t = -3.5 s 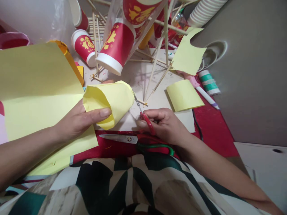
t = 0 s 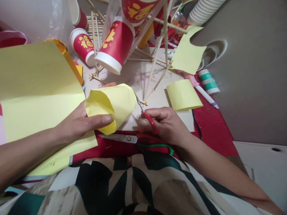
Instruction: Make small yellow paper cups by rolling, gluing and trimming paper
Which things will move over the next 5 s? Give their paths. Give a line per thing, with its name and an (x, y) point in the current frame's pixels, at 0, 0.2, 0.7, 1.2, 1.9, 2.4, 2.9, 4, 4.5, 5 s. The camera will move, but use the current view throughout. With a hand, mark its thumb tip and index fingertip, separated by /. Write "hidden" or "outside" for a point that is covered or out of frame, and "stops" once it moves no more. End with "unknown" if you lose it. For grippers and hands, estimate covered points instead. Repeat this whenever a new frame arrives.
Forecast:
yellow paper cup: (112, 107) (112, 107) (111, 109) (111, 108) (110, 108) (112, 110) (111, 110) (110, 108) (117, 102) (112, 102)
left hand: (114, 118)/(109, 78) (114, 119)/(108, 77) (116, 123)/(107, 76) (114, 123)/(108, 77) (114, 124)/(110, 79) (113, 122)/(115, 83) (112, 116)/(117, 88) (108, 111)/(110, 81) (107, 108)/(125, 104) (113, 116)/(117, 116)
right hand: (134, 124)/(147, 130) (134, 123)/(149, 130) (132, 128)/(153, 129) (134, 124)/(149, 130) (132, 125)/(151, 130) (133, 124)/(151, 130) (130, 127)/(154, 127) stops

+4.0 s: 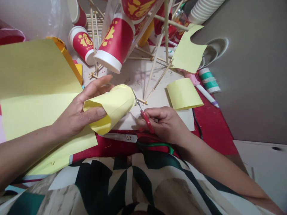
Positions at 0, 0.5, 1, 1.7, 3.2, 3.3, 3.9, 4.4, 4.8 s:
yellow paper cup: (110, 107) (116, 101) (111, 100) (110, 102) (110, 103) (111, 105) (110, 99) (110, 97) (111, 96)
left hand: (108, 110)/(110, 80) (107, 106)/(124, 103) (113, 115)/(116, 115) (103, 120)/(108, 129) (101, 111)/(112, 90) (99, 111)/(112, 92) (98, 104)/(109, 86) (104, 101)/(109, 87) (101, 105)/(108, 88)
right hand: (132, 122)/(155, 126) (137, 120)/(153, 128) (131, 122)/(153, 126) (133, 120)/(155, 125) (133, 119)/(154, 126) (132, 121)/(155, 125) (136, 118)/(155, 124) stops

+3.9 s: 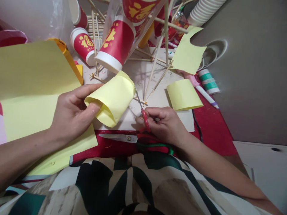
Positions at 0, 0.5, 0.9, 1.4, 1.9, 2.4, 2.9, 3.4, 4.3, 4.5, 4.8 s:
yellow paper cup: (111, 99) (111, 98) (112, 97) (112, 88) (118, 88) (115, 88) (110, 86) (110, 97) (115, 103) (114, 102) (113, 100)
left hand: (99, 105)/(110, 87) (105, 102)/(110, 88) (102, 105)/(109, 89) (103, 96)/(109, 88) (98, 81)/(114, 86) (97, 87)/(111, 83) (88, 86)/(105, 82) (91, 97)/(114, 86) (97, 109)/(116, 80) (99, 108)/(116, 80) (97, 105)/(117, 80)
right hand: (137, 119)/(156, 125) (135, 118)/(158, 124) (135, 119)/(156, 125) (135, 115)/(156, 124) (136, 115)/(156, 125) (139, 117)/(154, 127) (137, 124)/(153, 130) (137, 125)/(153, 130) (136, 124)/(148, 128) (136, 122)/(151, 128) (135, 123)/(155, 128)

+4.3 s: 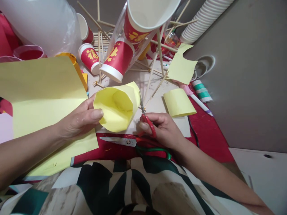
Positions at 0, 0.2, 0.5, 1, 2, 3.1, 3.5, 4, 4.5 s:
yellow paper cup: (117, 107) (117, 106) (116, 105) (115, 104) (114, 104) (115, 104) (113, 105) (108, 91) (109, 93)
left hand: (103, 111)/(119, 88) (104, 111)/(119, 88) (103, 108)/(119, 88) (102, 106)/(119, 91) (102, 103)/(120, 91) (100, 104)/(120, 99) (99, 99)/(117, 97) (95, 86)/(108, 76) (97, 88)/(109, 88)
right hand: (135, 127)/(146, 132) (135, 125)/(150, 132) (135, 126)/(153, 132) (135, 126)/(154, 131) (134, 127)/(153, 132) (138, 127)/(150, 133) (138, 128)/(148, 134) (144, 128)/(152, 134) (140, 128)/(152, 135)

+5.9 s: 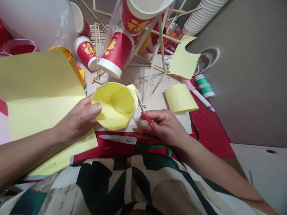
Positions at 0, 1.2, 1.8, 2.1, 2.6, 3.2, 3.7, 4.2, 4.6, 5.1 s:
yellow paper cup: (115, 106) (113, 106) (114, 109) (111, 109) (113, 112) (113, 113) (112, 113) (112, 115) (112, 114) (100, 83)
small red-handled scissors: (144, 115) (144, 115) (144, 115) (143, 116) (143, 117) (143, 118) (142, 118) (142, 117) (142, 117) (153, 108)
left hand: (98, 103)/(117, 92) (100, 102)/(118, 97) (98, 107)/(118, 91) (98, 103)/(114, 80) (99, 108)/(117, 87) (99, 105)/(117, 91) (97, 103)/(116, 91) (101, 105)/(115, 92) (99, 106)/(116, 91) (83, 71)/(98, 69)
right hand: (135, 125)/(147, 131) (134, 125)/(153, 130) (136, 125)/(152, 131) (135, 126)/(154, 130) (133, 127)/(153, 130) (132, 128)/(151, 131) (132, 128)/(152, 131) (133, 127)/(152, 131) (132, 126)/(154, 130) (143, 115)/(153, 125)

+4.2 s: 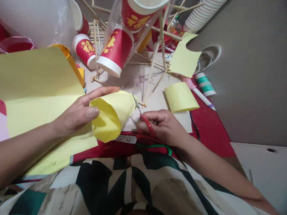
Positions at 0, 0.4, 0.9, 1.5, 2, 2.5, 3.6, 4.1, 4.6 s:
yellow paper cup: (112, 114) (111, 113) (99, 81) (99, 83) (119, 107) (155, 105) (154, 131) (137, 127) (131, 134)
small red-handled scissors: (142, 116) (142, 116) (153, 107) (170, 107) (150, 163) (189, 120) (255, 131) (226, 136) (203, 151)
thin yellow paper trimmings: hidden hidden (111, 114) (111, 114) (111, 114) (108, 120) hidden hidden hidden
left hand: (100, 104)/(114, 91) (98, 105)/(115, 90) (82, 69)/(97, 68) (74, 65)/(103, 75) (127, 94)/(120, 99) (122, 121)/(116, 99) (103, 168)/(104, 148) (120, 108)/(135, 109) (114, 108)/(135, 115)
right hand: (133, 126)/(152, 130) (132, 125)/(154, 129) (143, 114)/(153, 124) (155, 122)/(143, 106) (142, 172)/(135, 152) (164, 130)/(161, 119) unknown

